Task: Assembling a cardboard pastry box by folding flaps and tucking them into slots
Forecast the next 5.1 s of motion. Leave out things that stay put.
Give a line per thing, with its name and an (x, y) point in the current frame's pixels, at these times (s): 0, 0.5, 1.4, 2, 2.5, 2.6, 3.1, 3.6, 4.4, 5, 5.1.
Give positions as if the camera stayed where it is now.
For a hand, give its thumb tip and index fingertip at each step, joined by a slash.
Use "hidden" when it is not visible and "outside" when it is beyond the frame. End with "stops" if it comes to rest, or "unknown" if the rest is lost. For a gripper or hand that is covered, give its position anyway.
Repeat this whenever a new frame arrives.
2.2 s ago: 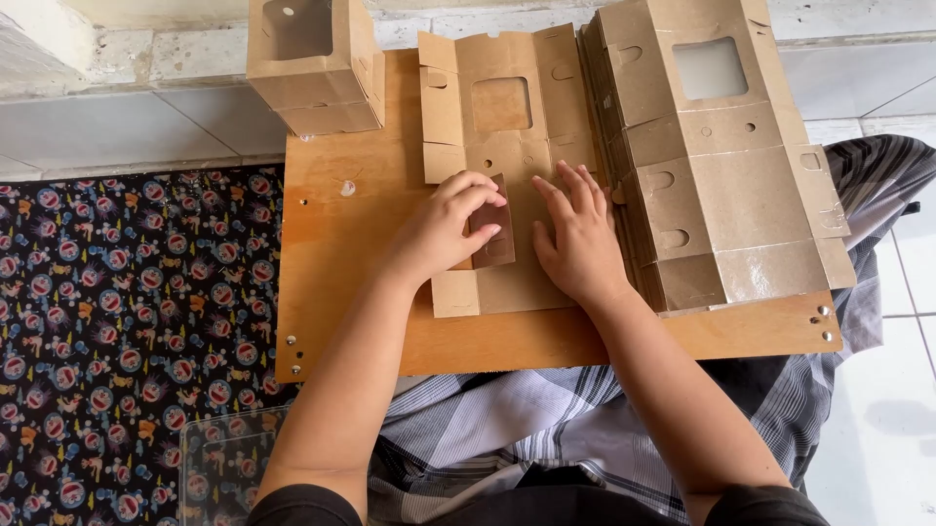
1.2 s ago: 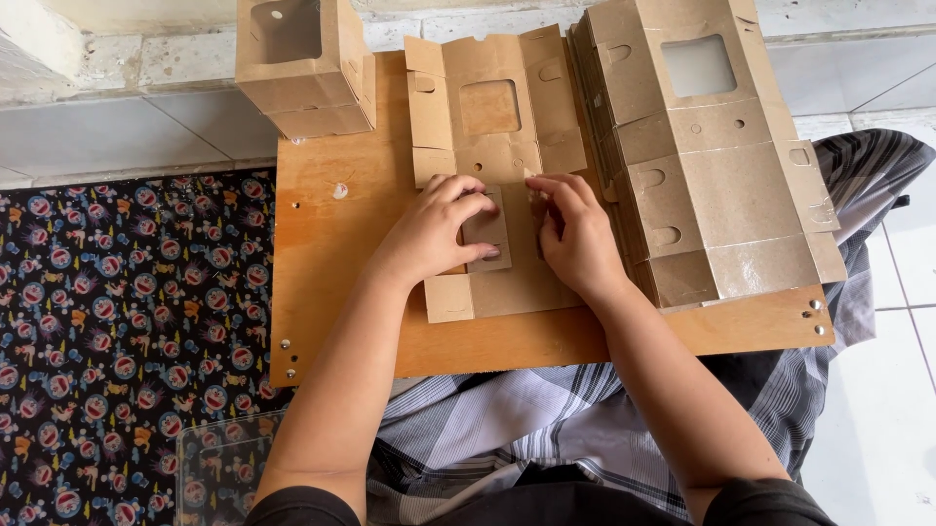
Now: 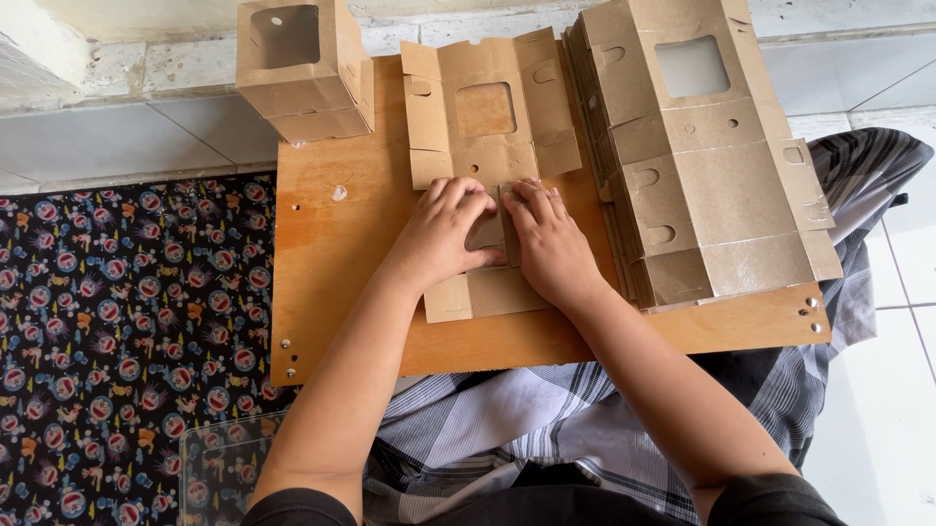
left hand: (502, 266)/(490, 211) (502, 256)/(508, 192) (517, 257)/(508, 196) (502, 259)/(501, 200) (507, 259)/(501, 201) (507, 259)/(503, 199) (506, 257)/(506, 197) (494, 263)/(500, 200) (456, 232)/(471, 215) (419, 256)/(419, 248) (424, 258)/(422, 258)
right hand: (524, 231)/(506, 198) (524, 228)/(506, 198) (520, 243)/(536, 176) (484, 262)/(512, 190) (482, 266)/(510, 189) (482, 266)/(510, 188) (482, 264)/(508, 188) (485, 263)/(499, 190) (553, 232)/(540, 189) (549, 251)/(567, 228) (548, 253)/(570, 239)

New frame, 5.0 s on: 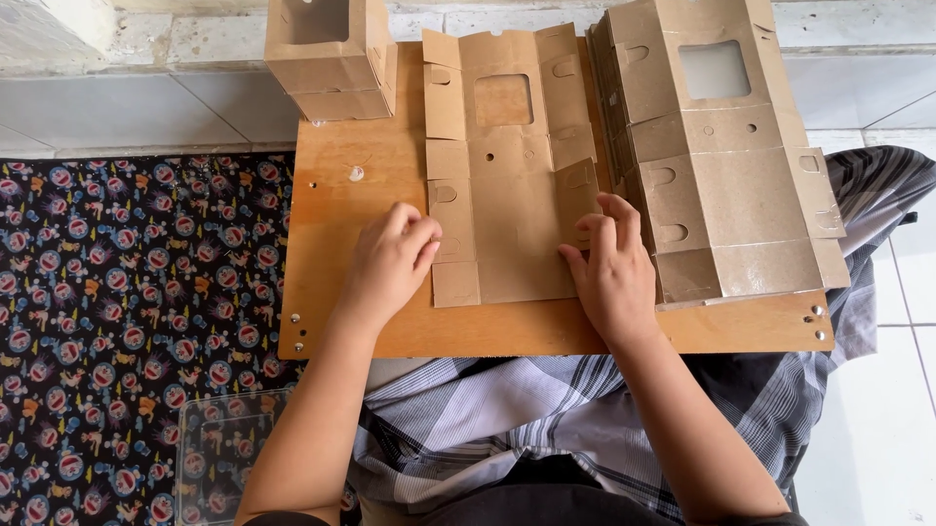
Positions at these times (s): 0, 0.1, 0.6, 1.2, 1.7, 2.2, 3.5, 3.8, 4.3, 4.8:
left hand: (432, 245)/(433, 238) (437, 248)/(435, 247) (457, 290)/(453, 254) (451, 288)/(450, 263) (494, 295)/(501, 278) (497, 298)/(498, 280) (490, 307)/(501, 285) (495, 318)/(506, 277) (493, 317)/(503, 281) (492, 292)/(504, 272)
right hand: (563, 249)/(582, 227) (561, 250)/(584, 238) (586, 306)/(572, 251) (581, 305)/(564, 235) (583, 303)/(573, 212) (563, 304)/(551, 221) (504, 358)/(523, 271) (507, 355)/(521, 269) (509, 349)/(520, 271) (516, 321)/(522, 271)

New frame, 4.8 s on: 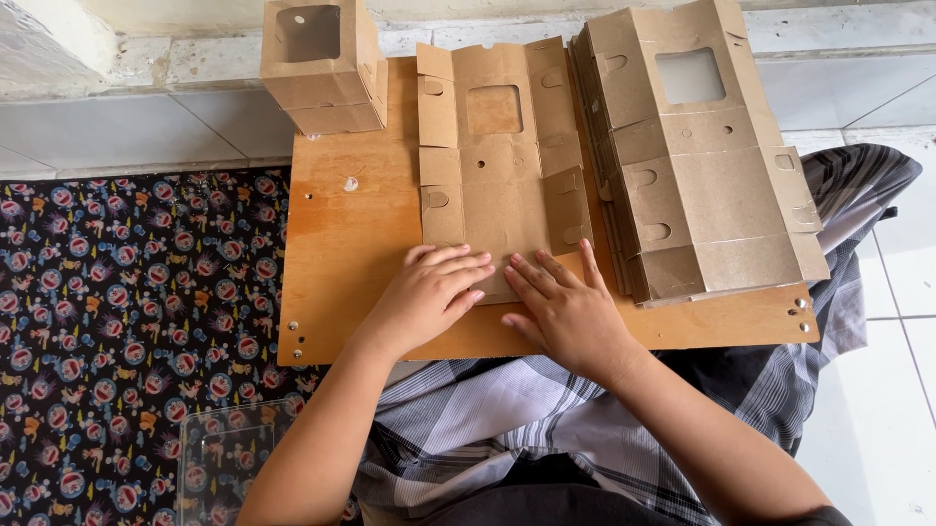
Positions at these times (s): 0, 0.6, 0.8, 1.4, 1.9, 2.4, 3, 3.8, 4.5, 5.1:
left hand: (481, 293)/(492, 273) (486, 270)/(477, 259) (482, 249)/(482, 242) (432, 169)/(418, 160) (427, 166)/(430, 145) (467, 181)/(474, 172) (470, 189)/(476, 181) (469, 187)/(474, 184) (476, 182)/(477, 171) (475, 182)/(477, 171)
right hand: (505, 321)/(510, 272) (518, 233)/(515, 228) (500, 214)/(503, 201) (481, 221)/(480, 179) (481, 224)/(479, 180) (484, 222)/(486, 180) (528, 195)/(544, 129) (522, 207)/(502, 151) (517, 178)/(495, 171) (515, 183)/(499, 176)

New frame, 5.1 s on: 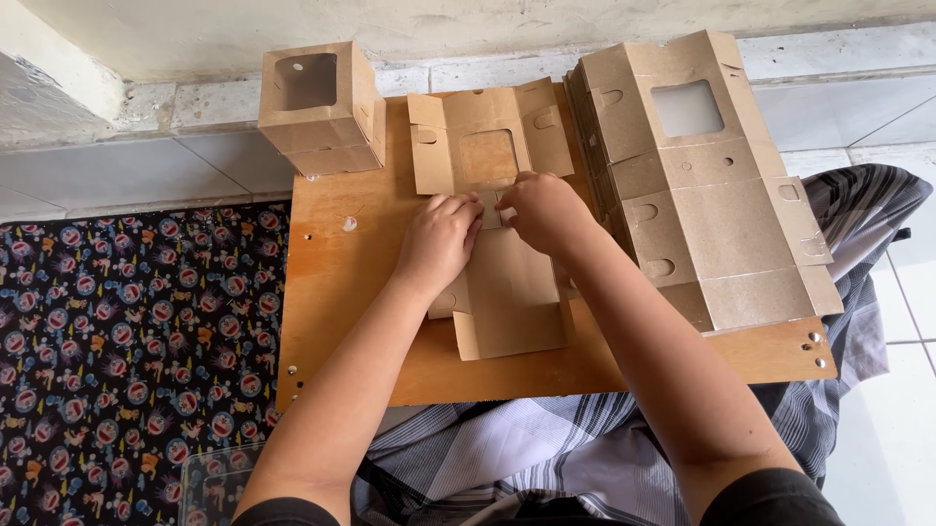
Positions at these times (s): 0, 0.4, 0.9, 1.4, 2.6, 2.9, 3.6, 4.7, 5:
left hand: (479, 223)/(481, 212) (476, 221)/(479, 209) (465, 222)/(477, 207) (479, 225)/(480, 210) (456, 204)/(460, 184) (437, 198)/(415, 157) (471, 210)/(467, 175) (473, 221)/(479, 197) (478, 201)/(481, 192)
right hand: (519, 222)/(503, 215) (490, 231)/(489, 211) (495, 236)/(491, 211) (516, 227)/(513, 222) (504, 229)/(504, 211) (505, 229)/(508, 207) (506, 228)/(539, 149) (502, 234)/(492, 184) (496, 219)/(490, 186)

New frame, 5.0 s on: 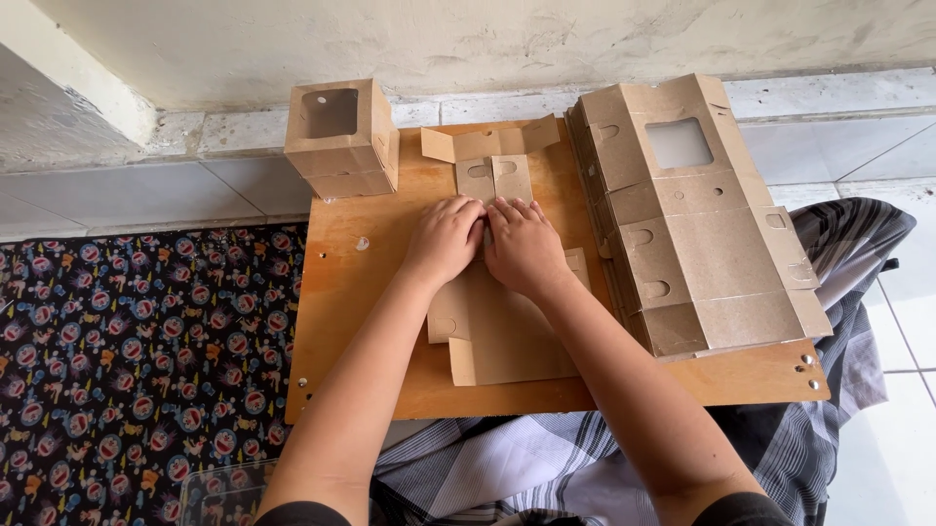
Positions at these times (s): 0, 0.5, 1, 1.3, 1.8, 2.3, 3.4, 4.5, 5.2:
left hand: (479, 223)/(481, 215) (486, 213)/(485, 182) (486, 222)/(485, 192) (485, 220)/(483, 192) (485, 221)/(483, 196) (486, 219)/(487, 177) (488, 217)/(483, 193) unknown
right hand: (496, 240)/(491, 209) (500, 203)/(503, 186) (528, 196)/(510, 186) (509, 194)/(508, 188) (508, 195)/(507, 170) (503, 208)/(505, 167) (503, 207)/(491, 171) (508, 200)/(491, 169) (507, 199)/(491, 167)

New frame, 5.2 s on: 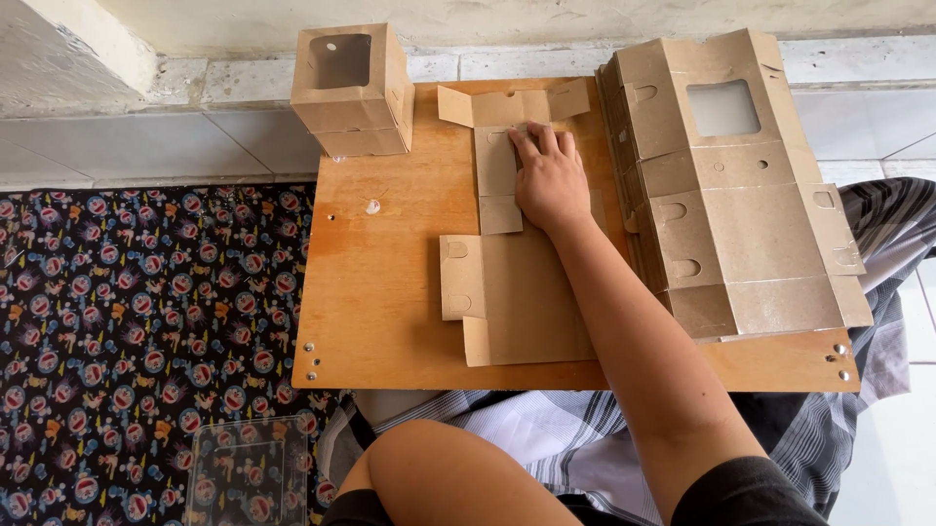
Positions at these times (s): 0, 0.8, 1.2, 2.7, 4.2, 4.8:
right hand: (530, 171)/(513, 135) (530, 174)/(512, 136) (530, 173)/(513, 136) (533, 171)/(519, 134) (539, 151)/(541, 88) (530, 138)/(521, 121)

